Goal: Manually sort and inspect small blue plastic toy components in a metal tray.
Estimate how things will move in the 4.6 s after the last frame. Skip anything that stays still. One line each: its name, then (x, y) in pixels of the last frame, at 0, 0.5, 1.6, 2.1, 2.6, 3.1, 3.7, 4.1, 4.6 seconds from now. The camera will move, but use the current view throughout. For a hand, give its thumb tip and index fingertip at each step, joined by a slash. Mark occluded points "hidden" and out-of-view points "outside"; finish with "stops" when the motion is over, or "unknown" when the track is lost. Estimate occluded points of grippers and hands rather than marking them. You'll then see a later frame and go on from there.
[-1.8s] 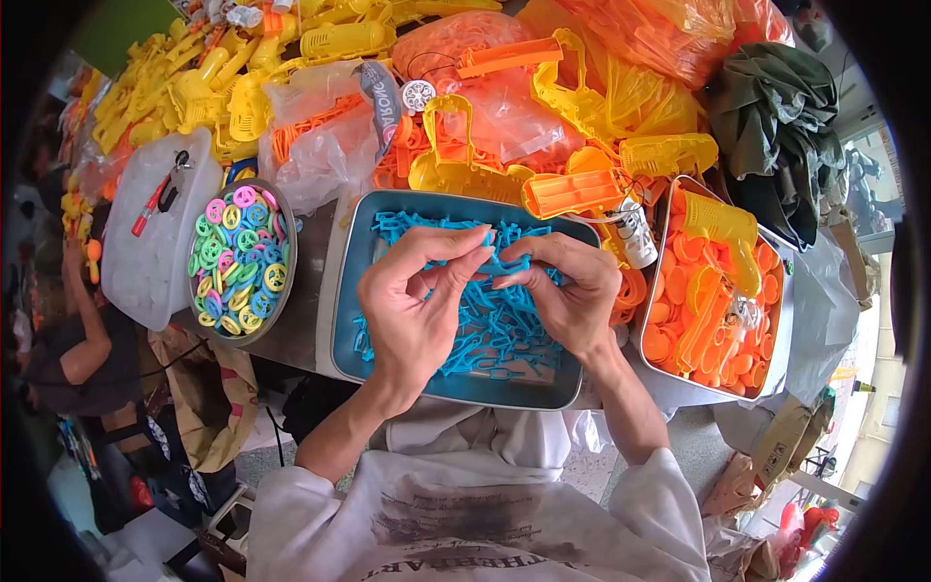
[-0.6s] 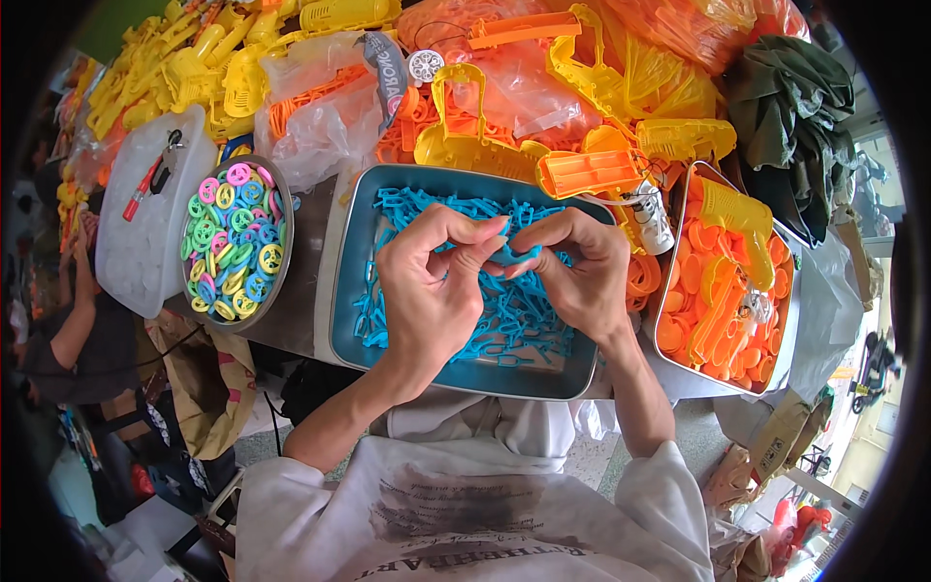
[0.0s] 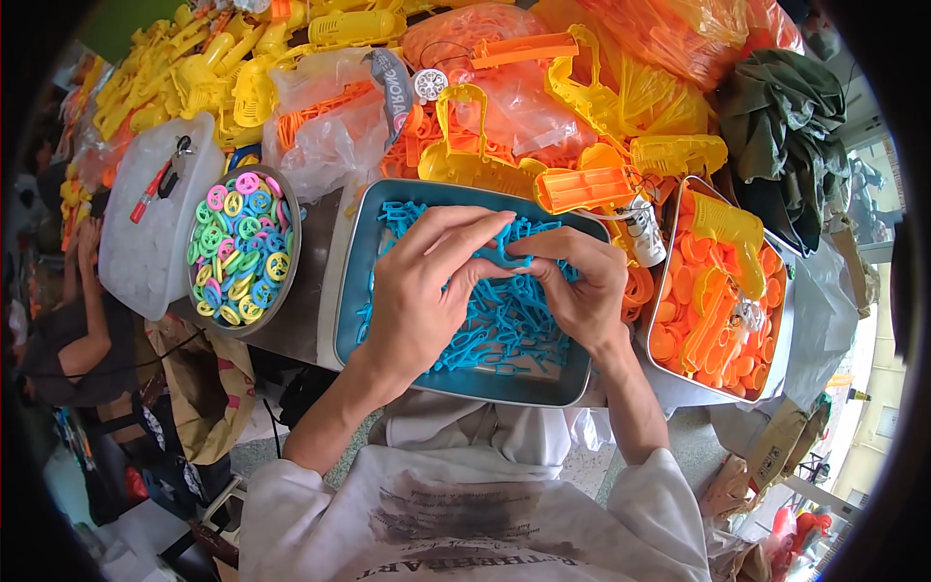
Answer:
blue plastic toy body piece: (508, 256) (512, 260) (488, 234) (497, 226) (488, 230) (496, 227) (508, 219) (510, 220) (503, 224)
left hand: (483, 256)/(509, 213) (476, 262)/(504, 227) (466, 240)/(473, 221) (361, 283)/(381, 254) (352, 291)/(364, 276) (412, 261)/(397, 253) (442, 228)/(455, 218) (451, 223)/(463, 215) (457, 231)/(466, 219)
right hand: (520, 266)/(516, 244) (506, 285)/(507, 229) (499, 246)/(487, 216) (493, 236)/(489, 222) (492, 244)/(487, 225) (487, 236)/(487, 219) (497, 232)/(501, 218) (503, 229)/(506, 215) (500, 236)/(503, 223)

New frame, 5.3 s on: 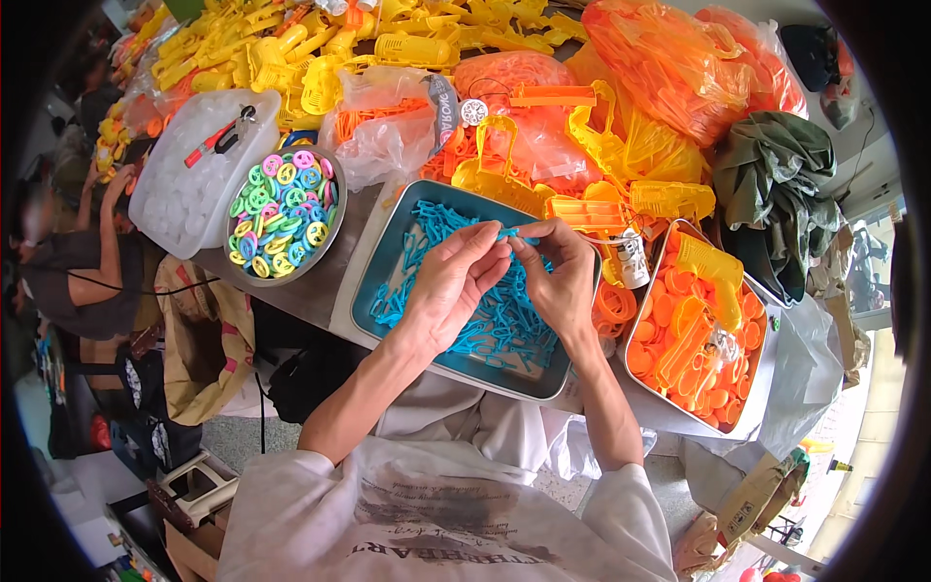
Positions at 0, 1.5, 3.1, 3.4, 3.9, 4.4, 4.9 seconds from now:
blue plastic toy body piece: (518, 236) (508, 242) (601, 397) (599, 403) (602, 348) (542, 235) (534, 237)
left hand: (485, 229)/(494, 223) (392, 278)/(392, 263) (457, 285)/(457, 275) (520, 345)/(531, 331) (487, 304)/(487, 293) (440, 276)/(435, 265) (441, 284)/(437, 273)
right hand: (512, 242)/(520, 238) (502, 248)/(503, 233) (591, 395)/(594, 377) (584, 398)/(590, 387) (584, 347)/(587, 328) (526, 245)/(525, 226) (530, 245)/(529, 239)

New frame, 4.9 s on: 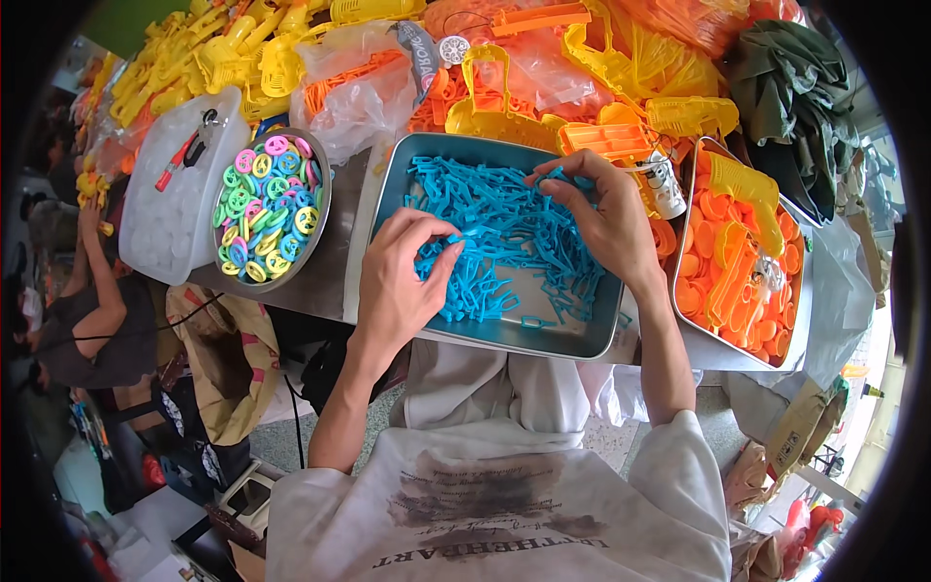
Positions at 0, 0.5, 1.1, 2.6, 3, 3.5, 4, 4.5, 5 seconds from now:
blue plastic toy body piece: (550, 176) (546, 180) (554, 183) (549, 191) (538, 197) (539, 205) (530, 207) (522, 208) (524, 211)
thin blue plastic pin: hidden hidden hidden (447, 176) (462, 182) (478, 185) (495, 188) (511, 191) (520, 200)
left hand: (455, 247)/(448, 236) (436, 181)/(440, 157) (423, 176)/(431, 158) (427, 177)/(430, 154) (440, 190)/(458, 169) (512, 211)/(515, 198) (520, 193)/(518, 183) (499, 189)/(510, 179) (508, 187)/(516, 188)
right hand: (547, 186)/(545, 180) (545, 191)/(540, 180) (548, 192)/(543, 176) (541, 199)/(537, 181) (532, 205)/(529, 191) (531, 215)/(527, 198) (523, 225)/(523, 210) stops

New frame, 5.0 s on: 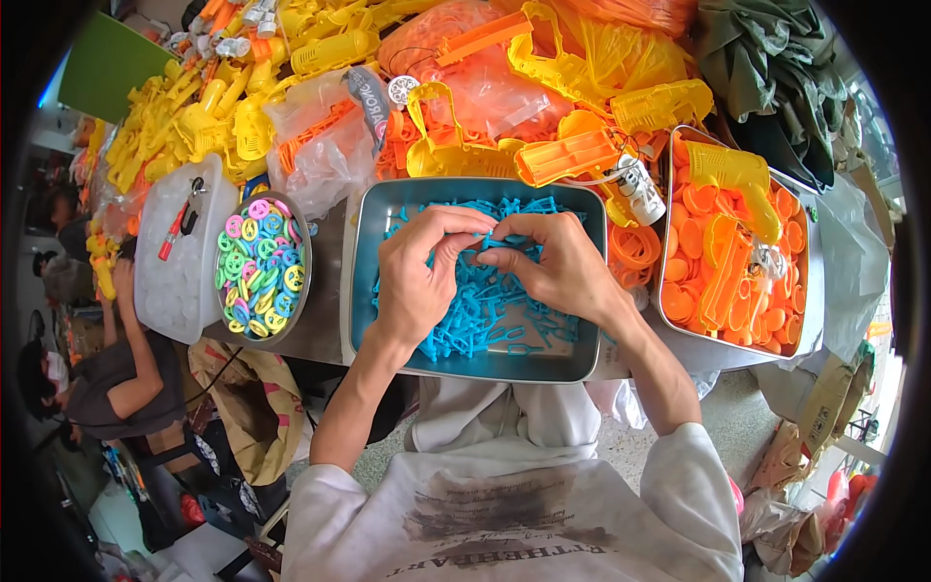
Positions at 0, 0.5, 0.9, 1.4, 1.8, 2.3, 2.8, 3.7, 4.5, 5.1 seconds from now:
blue plastic toy body piece: (495, 243) (494, 248) (495, 249) (495, 251) (495, 250) (518, 252) (516, 255) (519, 265) (501, 247) (501, 253)
thin blue plastic pin: (483, 236) (482, 240) (485, 243) (485, 251) (486, 265) (492, 278) (494, 282) (506, 290) (482, 255) (484, 260)
left hand: (469, 225)/(478, 224) (459, 225)/(475, 224) (463, 227)/(478, 224) (465, 230)/(478, 228) (465, 239)/(481, 232) (499, 302)/(505, 245) (498, 296)/(499, 251) (505, 300)/(506, 262) (478, 273)/(488, 226) (480, 277)/(483, 234)
right hand: (487, 260)/(492, 247) (486, 265)/(491, 252) (487, 267)/(493, 252) (484, 268)/(488, 262) (483, 267)/(488, 264) (487, 268)/(484, 268) (489, 273)/(486, 273) (496, 285)/(506, 284) (482, 285)/(483, 230) (485, 311)/(470, 214)

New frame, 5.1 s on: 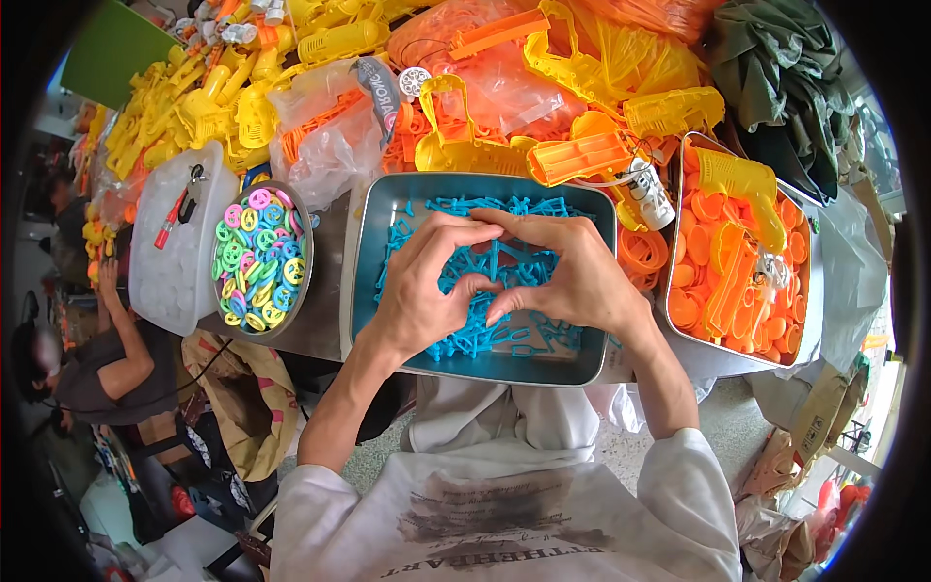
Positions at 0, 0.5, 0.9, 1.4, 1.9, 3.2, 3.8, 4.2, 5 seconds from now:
blue plastic toy body piece: (511, 252) (505, 249) (505, 245) (505, 245) (499, 239) (537, 318) hidden hidden hidden
thin blue plastic pin: (493, 259) (490, 252) (493, 247) (492, 243) (486, 236) hidden hidden hidden hidden
left hand: (487, 276)/(493, 232) (483, 267)/(489, 219) (479, 263)/(490, 213) (477, 256)/(490, 209) (475, 253)/(489, 200) (531, 320)/(526, 309) (512, 308)/(509, 298) (508, 303)/(511, 294) (530, 306)/(518, 293)
right hand: (493, 311)/(481, 211) (491, 297)/(488, 207) (492, 289)/(490, 203) (491, 283)/(494, 203) (486, 286)/(499, 195) (540, 330)/(549, 309) (529, 321)/(532, 299) (539, 318)/(532, 288) (545, 322)/(539, 305)

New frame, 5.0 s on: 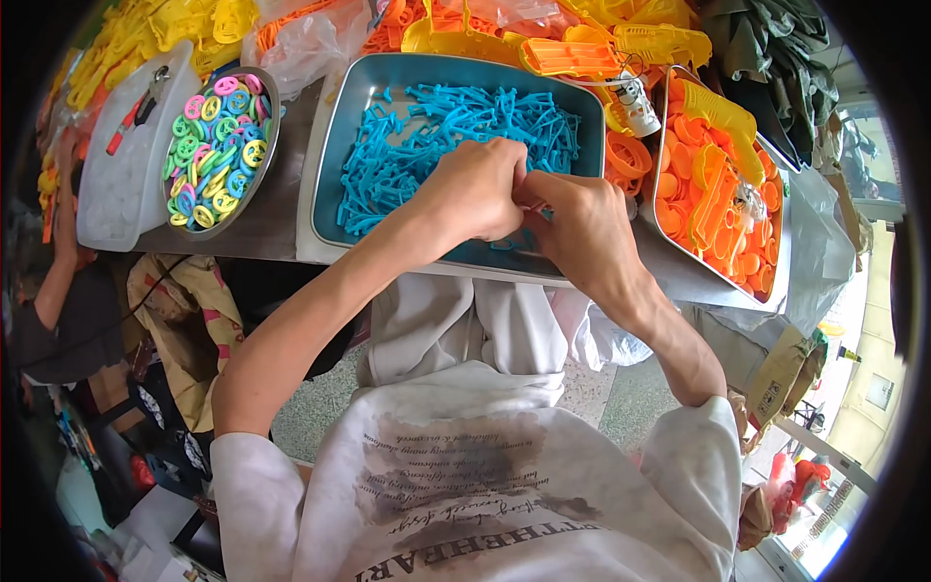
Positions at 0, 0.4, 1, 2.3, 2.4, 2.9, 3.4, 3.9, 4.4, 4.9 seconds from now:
blue plastic toy body piece: hidden hidden hidden (533, 152) (535, 140) (534, 81) (521, 83) (497, 80) (494, 101) (487, 132)
thin blue plastic pin: hidden hidden hidden hidden hidden (507, 82) (484, 86) hidden hidden hidden
left hand: (510, 203)/(498, 188) (486, 201)/(480, 194) (499, 210)/(490, 195) (511, 135)/(509, 124) (507, 122)/(506, 111) (500, 124)/(522, 54) (487, 118)/(497, 61) (460, 79)/(480, 54) (479, 92)/(480, 92) (495, 126)/(489, 123)
right hand: (528, 218)/(524, 196) (511, 214)/(499, 195) (508, 211)/(493, 193) (517, 163)/(518, 131) (515, 154)/(517, 124) (511, 92)/(525, 68) (500, 98)/(514, 62) (498, 102)/(508, 74) (519, 114)/(513, 98) (508, 143)/(505, 150)

